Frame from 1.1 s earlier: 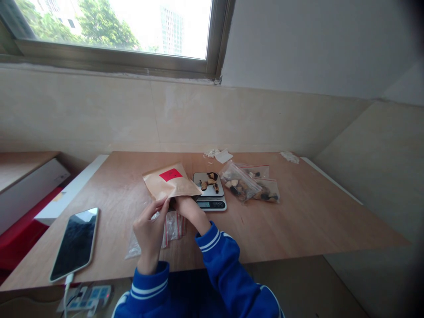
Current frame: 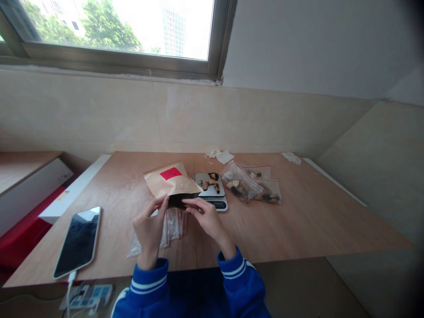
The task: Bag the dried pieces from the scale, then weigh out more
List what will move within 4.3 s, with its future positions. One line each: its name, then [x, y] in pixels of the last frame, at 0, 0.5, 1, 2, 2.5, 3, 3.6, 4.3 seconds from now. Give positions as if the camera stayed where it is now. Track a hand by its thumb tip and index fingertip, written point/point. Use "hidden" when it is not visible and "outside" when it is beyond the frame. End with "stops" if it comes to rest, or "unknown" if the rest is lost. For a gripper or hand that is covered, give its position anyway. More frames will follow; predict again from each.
kraft paper pouch with red label: [172, 184] [171, 182] [170, 181] [170, 186] [171, 187] [172, 186] [172, 185] [163, 178]
small bunch of dried brown slices: [187, 206] [206, 187] [204, 184] [204, 186] [204, 186] [204, 186] [204, 186] hidden
small bunch of dried brown slices: hidden hidden hidden hidden hidden [181, 211] [185, 213] [203, 188]
left hand: [168, 200]/[166, 197] [162, 194]/[161, 193] [160, 193]/[159, 193] [163, 208]/[161, 204] [163, 207]/[162, 204] [167, 209]/[166, 205] [167, 208]/[165, 204] [145, 191]/[144, 191]
right hand: [188, 209]/[183, 202] [211, 185]/[206, 180] [206, 177]/[204, 175] [155, 194]/[156, 193] [164, 204]/[158, 199] [178, 214]/[172, 205] [183, 212]/[177, 210] [205, 192]/[201, 191]

